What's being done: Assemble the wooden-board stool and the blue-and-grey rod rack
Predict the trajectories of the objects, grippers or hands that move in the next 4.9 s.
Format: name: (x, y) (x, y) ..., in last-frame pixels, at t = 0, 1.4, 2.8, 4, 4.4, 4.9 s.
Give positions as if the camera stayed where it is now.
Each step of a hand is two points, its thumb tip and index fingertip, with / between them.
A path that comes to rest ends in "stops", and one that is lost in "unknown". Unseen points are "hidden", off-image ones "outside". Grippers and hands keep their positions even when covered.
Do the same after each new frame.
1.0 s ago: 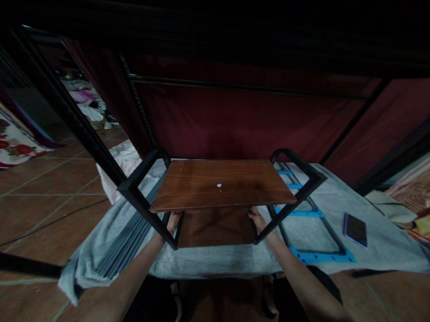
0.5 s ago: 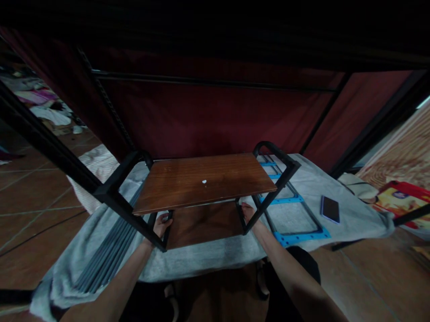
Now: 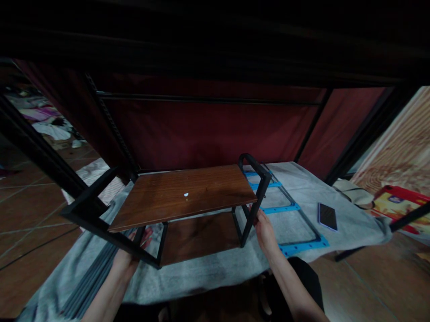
left hand: (143, 230)/(144, 228) (112, 216)/(117, 204) (89, 231)/(115, 213) (102, 233)/(115, 230) (102, 231)/(110, 240) (103, 230)/(111, 234)
right hand: (256, 211)/(249, 208) (258, 193)/(260, 204) (262, 206)/(259, 206) (268, 201)/(265, 206) stops

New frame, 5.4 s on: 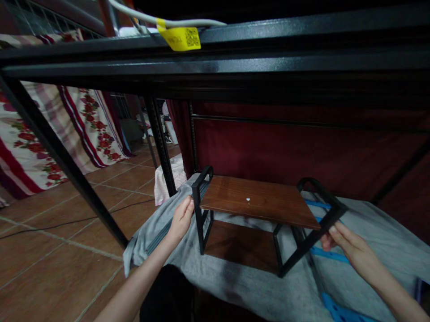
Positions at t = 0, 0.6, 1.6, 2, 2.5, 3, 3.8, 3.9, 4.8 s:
left hand: (196, 203)/(193, 210) (196, 200)/(194, 209) (194, 204)/(192, 206) (193, 204)/(194, 206) (196, 204)/(192, 200) (197, 205)/(193, 202) (198, 204)/(194, 200) (197, 204)/(194, 200) (197, 203)/(194, 204)

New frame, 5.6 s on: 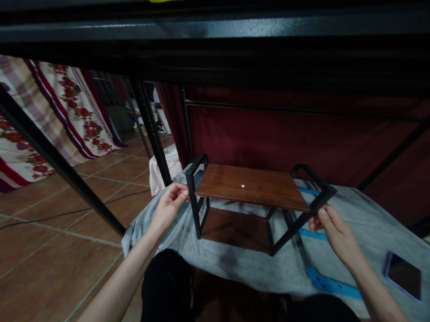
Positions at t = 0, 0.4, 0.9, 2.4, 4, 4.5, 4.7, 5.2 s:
wooden two-tier stool with black frame: (243, 194) (242, 194) (241, 193) (236, 192) stops
left hand: (190, 192)/(188, 191) (188, 192)/(187, 190) (190, 194)/(188, 187) (192, 192)/(192, 182) (178, 194)/(178, 179) (175, 206)/(175, 213) (176, 214)/(175, 215) (236, 296)/(245, 273)

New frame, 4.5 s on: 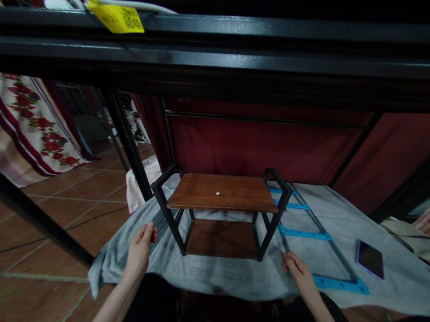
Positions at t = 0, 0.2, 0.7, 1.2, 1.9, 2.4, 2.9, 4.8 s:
wooden two-tier stool with black frame: (218, 200) (218, 200) (218, 200) (218, 200) (218, 200) (219, 201) (217, 200) outside
left hand: (155, 223)/(155, 231) (155, 233)/(155, 233) (224, 314)/(232, 286) (194, 294)/(205, 272) (138, 196)/(145, 184) (151, 185)/(158, 180) (151, 174)/(167, 182) outside
right hand: (285, 256)/(285, 268) (271, 266)/(267, 268) (227, 315)/(201, 295) (199, 314)/(192, 287) (284, 223)/(283, 209) (293, 186)/(278, 187) (289, 181)/(278, 184) unknown

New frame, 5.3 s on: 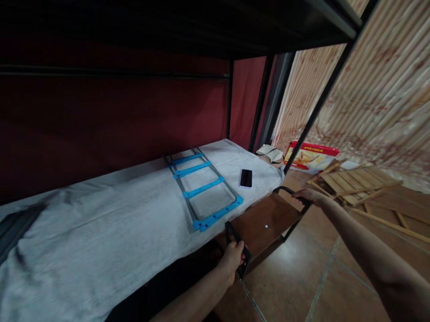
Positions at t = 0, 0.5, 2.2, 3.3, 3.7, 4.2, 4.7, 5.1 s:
wooden two-tier stool with black frame: (265, 230) (261, 223) (263, 220) (258, 217) stops

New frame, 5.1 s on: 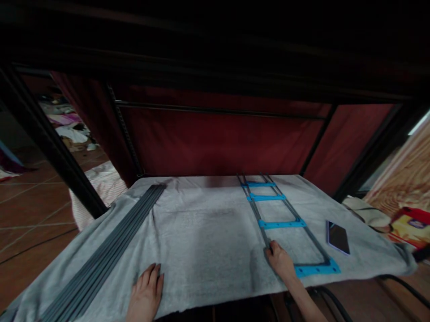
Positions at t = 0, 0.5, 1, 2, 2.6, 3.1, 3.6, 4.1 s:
blue-and-grey ladder-shaped rack frame: (280, 220) (285, 216) (256, 213) (215, 231) (214, 234) stops
left hand: (161, 279)/(161, 267) (161, 280)/(161, 267) (160, 277)/(162, 267) (195, 239)/(193, 236) (187, 243)/(189, 235) (185, 246)/(187, 237) (187, 244)/(188, 240) (187, 236)/(188, 233)
right hand: (269, 250)/(270, 248) (275, 237)/(276, 236) (243, 251)/(244, 242) (205, 272)/(200, 266) (243, 251)/(241, 246) (241, 253)/(241, 248) stops

